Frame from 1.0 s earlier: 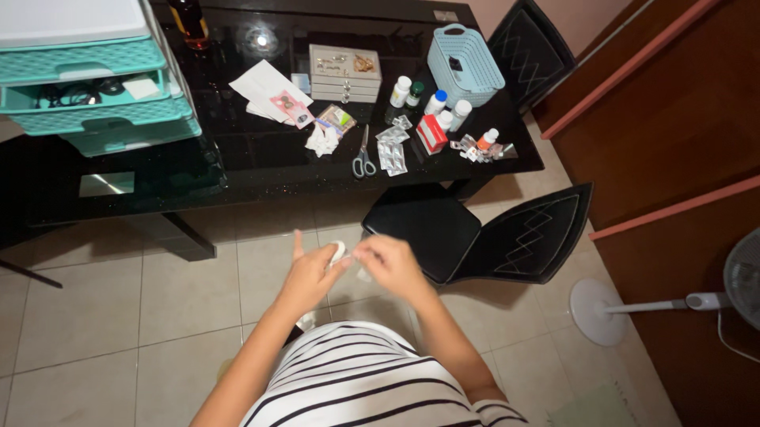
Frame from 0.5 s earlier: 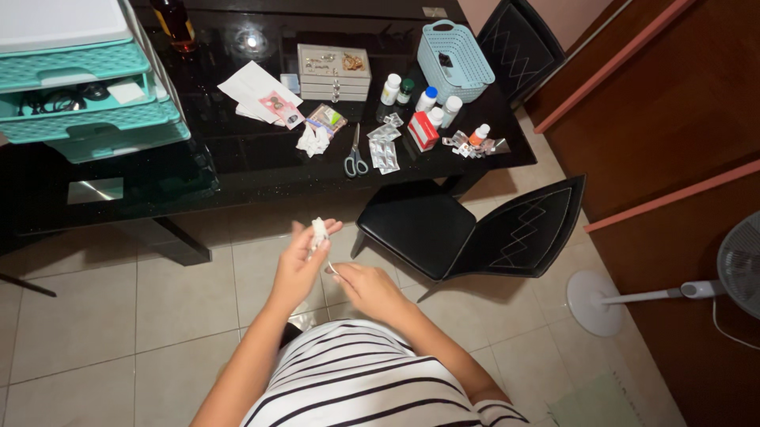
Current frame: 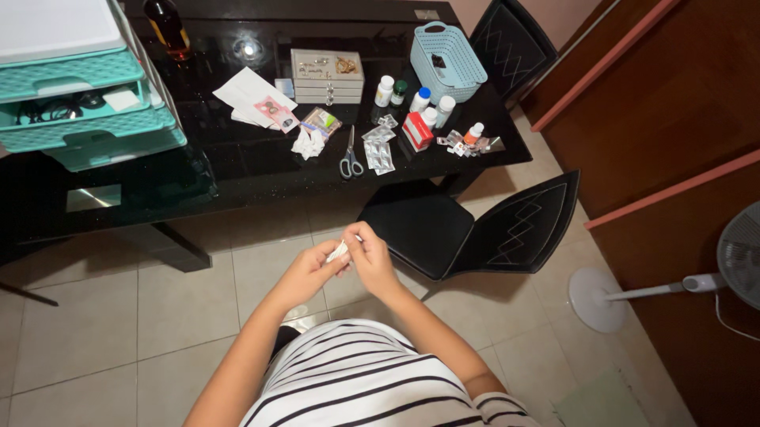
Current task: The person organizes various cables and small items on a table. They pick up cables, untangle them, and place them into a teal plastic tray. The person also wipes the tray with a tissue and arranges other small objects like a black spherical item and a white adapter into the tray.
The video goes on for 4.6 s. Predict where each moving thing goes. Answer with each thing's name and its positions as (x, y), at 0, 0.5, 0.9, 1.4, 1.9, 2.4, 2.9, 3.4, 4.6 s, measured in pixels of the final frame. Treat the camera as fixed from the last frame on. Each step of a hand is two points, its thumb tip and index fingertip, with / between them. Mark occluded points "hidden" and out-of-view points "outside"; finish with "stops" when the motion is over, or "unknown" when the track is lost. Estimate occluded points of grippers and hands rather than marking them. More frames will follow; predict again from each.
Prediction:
white coiled cable: (338, 250) (323, 241) (318, 248) (308, 244) (274, 237) (159, 201) (33, 156) outside (31, 140)
teal plastic drawer tray: (74, 115) (74, 115) (74, 115) (74, 115) (74, 115) (74, 115) (74, 115) (22, 123) outside
left hand: (347, 259)/(352, 260) (329, 241)/(326, 236) (317, 241)/(319, 237) (301, 239)/(296, 233) (276, 235)/(268, 233) (161, 205)/(150, 194) (32, 161)/(31, 157) outside (35, 140)/(39, 140)
right hand: (347, 236)/(344, 239) (333, 226)/(331, 225) (328, 233)/(322, 227) (321, 231)/(316, 226) (288, 233)/(289, 220) (189, 196)/(189, 190) (86, 160)/(82, 158) (68, 147)/(50, 134) (80, 159)/(64, 150)

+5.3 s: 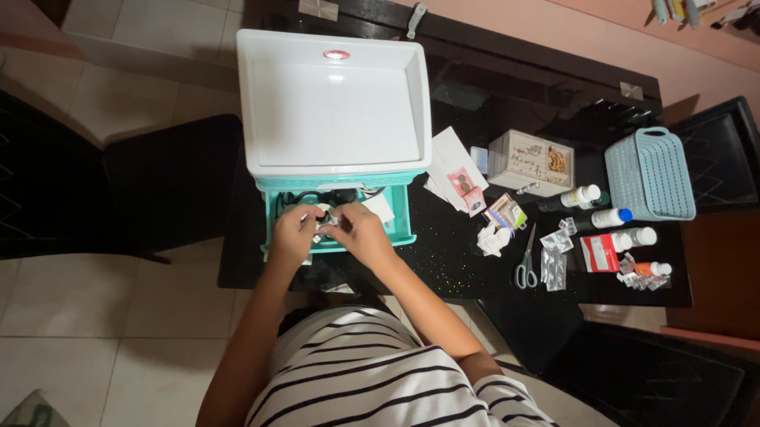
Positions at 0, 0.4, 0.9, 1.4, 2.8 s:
white coiled cable: (322, 218) (317, 213) (303, 205) (294, 207) hidden
left hand: (311, 216)/(318, 212) (314, 222)/(313, 210) (301, 213)/(301, 194) (298, 238)/(297, 237) (307, 196)/(273, 166)
right hand: (325, 229)/(335, 216) (338, 207)/(339, 208) (327, 222)/(313, 207) (329, 229)/(312, 202) (396, 204)/(407, 207)

